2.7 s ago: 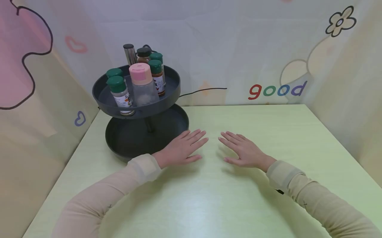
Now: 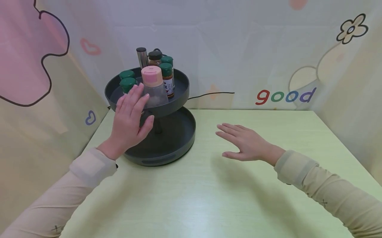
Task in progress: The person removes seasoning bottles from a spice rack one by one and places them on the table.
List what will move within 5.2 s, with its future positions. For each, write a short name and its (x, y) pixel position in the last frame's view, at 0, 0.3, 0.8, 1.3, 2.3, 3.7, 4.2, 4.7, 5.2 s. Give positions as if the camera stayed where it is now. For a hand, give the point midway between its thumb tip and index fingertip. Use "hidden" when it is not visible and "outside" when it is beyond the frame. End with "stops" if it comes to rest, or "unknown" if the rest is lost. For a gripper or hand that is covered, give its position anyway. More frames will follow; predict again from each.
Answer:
green-capped seasoning bottle: (130, 89) (130, 89) (130, 89) (130, 89) (130, 89) (130, 89) (130, 89) (156, 93) (156, 93)
left hand: (154, 107) (136, 97) (120, 90) (114, 89) (117, 94) (133, 104) (137, 108) (125, 101) (124, 100)
right hand: (219, 142) (217, 138) (214, 131) (207, 120) (192, 101) (173, 101) (168, 98) (162, 94) (160, 94)

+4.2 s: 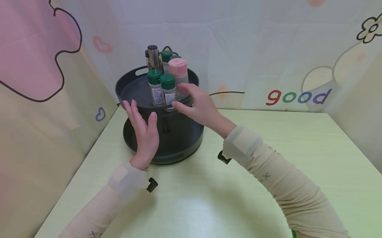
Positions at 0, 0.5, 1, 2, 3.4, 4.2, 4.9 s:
green-capped seasoning bottle: (169, 93) (169, 92) (169, 92) (173, 86) (206, 78) (217, 92) (219, 103)
left hand: (147, 106) (136, 99) stops
right hand: (178, 97) (172, 92) (170, 93) (173, 85) (206, 79) (215, 90) (217, 102)

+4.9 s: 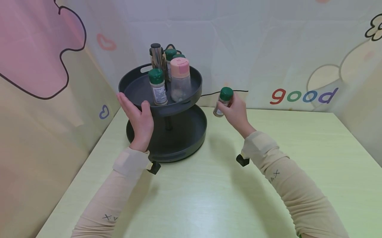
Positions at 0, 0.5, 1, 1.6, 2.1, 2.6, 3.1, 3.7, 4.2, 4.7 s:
green-capped seasoning bottle: (223, 102) (224, 109) (225, 116) (224, 123) (225, 125) (225, 126) stops
right hand: (220, 101) (221, 108) (222, 115) (222, 122) (224, 124) (224, 125) (224, 126) (223, 121) (224, 116) (226, 110)

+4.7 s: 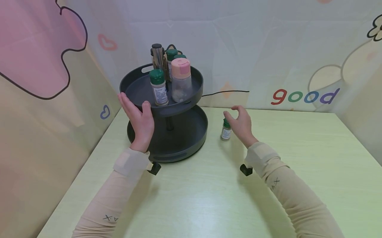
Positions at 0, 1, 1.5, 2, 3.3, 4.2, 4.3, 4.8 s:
right hand: (227, 110) (210, 101) (196, 99) (186, 97) (168, 90) (162, 87) stops

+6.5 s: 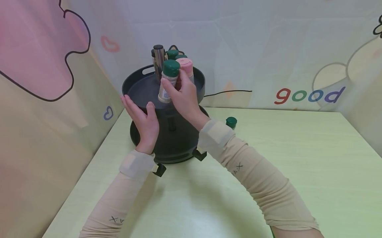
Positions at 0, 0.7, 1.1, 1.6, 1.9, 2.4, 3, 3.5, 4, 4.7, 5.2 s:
green-capped seasoning bottle: (168, 81) (177, 78) (191, 84) (215, 96) (226, 107) (237, 117) (243, 121) (245, 125) (244, 128) stops
right hand: (169, 79) (179, 76) (192, 81) (215, 93) (224, 103) (234, 113) (240, 117) (241, 122) (241, 125) stops

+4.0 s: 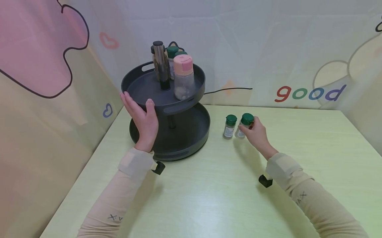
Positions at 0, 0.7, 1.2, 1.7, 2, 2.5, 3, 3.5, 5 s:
right hand: (241, 123) (241, 124) (240, 126) (240, 126) (241, 125) (242, 122) (244, 117) (241, 110) (215, 90)

